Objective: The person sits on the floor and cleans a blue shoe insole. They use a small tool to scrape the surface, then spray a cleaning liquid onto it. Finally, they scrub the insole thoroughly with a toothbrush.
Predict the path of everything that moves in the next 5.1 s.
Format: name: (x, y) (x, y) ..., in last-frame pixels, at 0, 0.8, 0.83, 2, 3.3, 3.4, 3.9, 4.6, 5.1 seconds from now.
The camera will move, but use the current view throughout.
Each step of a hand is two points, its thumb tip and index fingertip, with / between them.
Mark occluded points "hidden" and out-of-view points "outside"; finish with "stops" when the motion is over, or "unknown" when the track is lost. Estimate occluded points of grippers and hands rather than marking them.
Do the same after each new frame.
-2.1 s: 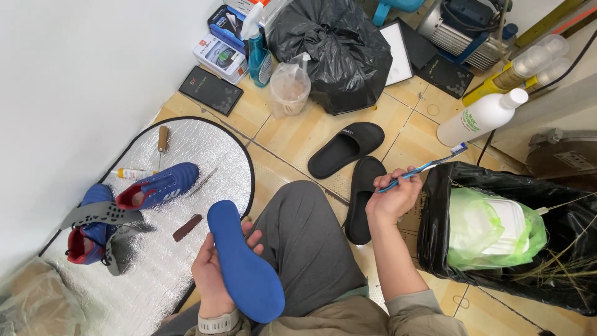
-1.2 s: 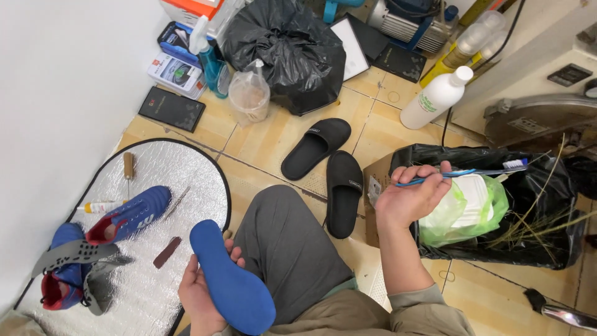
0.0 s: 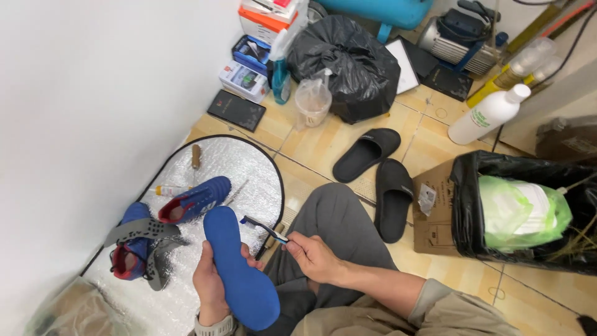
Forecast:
blue shoe insole: (238, 269) (218, 272) (217, 272) (207, 295) (220, 319) (221, 319) (221, 310) (225, 302) (203, 289)
blue and white toothbrush: (273, 233) (460, 169) (472, 170) (235, 234) (238, 258) (233, 228) (243, 233) (256, 231) (245, 285)
left hand: (204, 244)/(234, 236) (184, 254)/(210, 242) (181, 255)/(209, 241) (169, 281)/(212, 271) (191, 284)/(221, 272) (194, 285)/(222, 269) (179, 305)/(210, 264) (185, 298)/(232, 279) (158, 317)/(192, 265)
right hand: (288, 246)/(285, 250) (443, 169)/(448, 161) (452, 169)/(459, 162) (246, 232)/(241, 232) (257, 229)/(231, 241) (242, 196)/(226, 217) (249, 224)/(248, 230) (266, 235)/(263, 231) (260, 290)/(254, 285)

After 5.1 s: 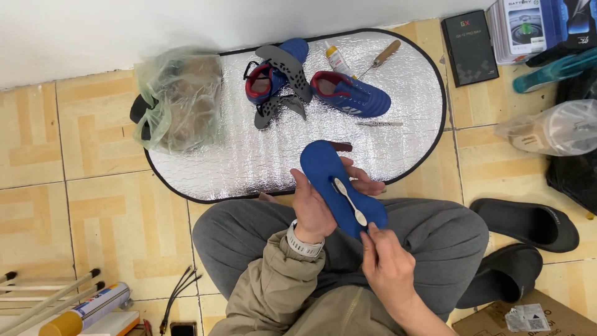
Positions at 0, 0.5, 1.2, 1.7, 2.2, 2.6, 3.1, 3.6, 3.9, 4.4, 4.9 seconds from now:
blue shoe insole: (340, 190) (329, 190) (335, 197) (335, 196) (337, 199) stops
blue and white toothbrush: (360, 217) (343, 193) (348, 203) (342, 220) (349, 218) (345, 205) (354, 200) (353, 204) (336, 218) (330, 218) (336, 223)
left hand: (288, 171)/(350, 162) (280, 162)/(314, 135) (291, 171)/(321, 145) (290, 165)/(320, 144) (297, 169)/(324, 145) (297, 177)/(330, 148) (302, 184)/(333, 150) (302, 183)/(335, 151) (302, 181)/(333, 146) stops
right hand: (367, 235)/(370, 228) (353, 213)/(355, 202) (355, 222)/(358, 213) (350, 239)/(351, 228) (356, 238)/(358, 232) (352, 223)/(354, 217) (360, 218)/(362, 217) (360, 222)/(360, 218) (344, 233)/(343, 235) (336, 237)/(337, 230) (341, 237)/(343, 232)

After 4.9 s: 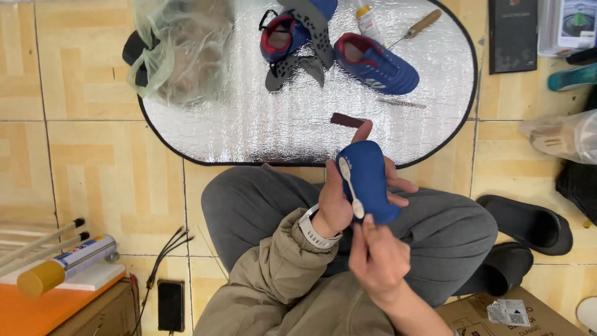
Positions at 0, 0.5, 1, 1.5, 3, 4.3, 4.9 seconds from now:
blue shoe insole: (367, 185) (349, 188) (370, 177) (369, 171) (351, 176) (353, 182) (357, 178)
blue and white toothbrush: (358, 208) (359, 197) (366, 194) (359, 193) (378, 200) (378, 177) (350, 193)
left hand: (326, 161)/(365, 121) (316, 153)/(353, 120) (332, 138)/(376, 105) (330, 152)/(370, 107) (304, 133)/(341, 98) (314, 145)/(351, 107) (320, 145)/(357, 112)
right hand: (362, 223)/(366, 219) (364, 215)/(367, 212) (371, 214)/(370, 220) (367, 214)/(368, 206) (383, 217)/(385, 217) (383, 200)/(387, 195) (360, 215)/(362, 204)

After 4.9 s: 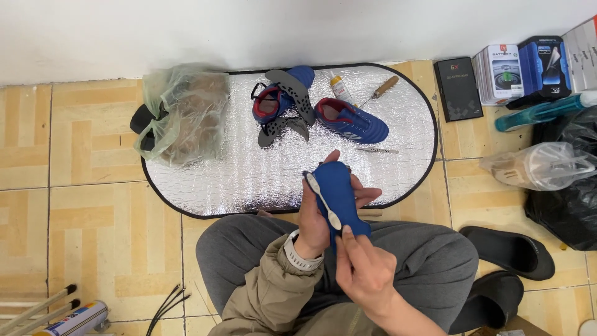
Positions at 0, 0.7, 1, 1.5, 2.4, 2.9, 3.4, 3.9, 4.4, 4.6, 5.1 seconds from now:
blue shoe insole: (339, 205) (343, 238) (343, 245) (345, 258) (348, 264) (354, 255) (357, 251) (344, 209) (372, 233) (365, 235) (350, 242)
blue and white toothbrush: (334, 219) (401, 187) (409, 187) (428, 174) (427, 196) (415, 205) (399, 205) (406, 209) (419, 152) (434, 166) (425, 206)
left hand: (304, 179)/(334, 151) (318, 177)/(361, 168) (325, 182)/(371, 180) (336, 196)/(376, 195) (335, 203)/(371, 197) (325, 202)/(364, 189) (328, 203)/(363, 188) (287, 203)/(305, 163) (350, 222)/(387, 200) (364, 236)/(385, 196) (342, 241)/(373, 218)
right hand: (344, 239)/(345, 227) (413, 187)/(412, 187) (424, 172)/(423, 188) (446, 166)/(442, 165) (446, 191)/(438, 197) (437, 207)/(425, 208) (418, 205)/(404, 203) (404, 221)/(396, 222) (424, 173)/(417, 176) (436, 181)/(433, 183) (440, 210)/(439, 218)

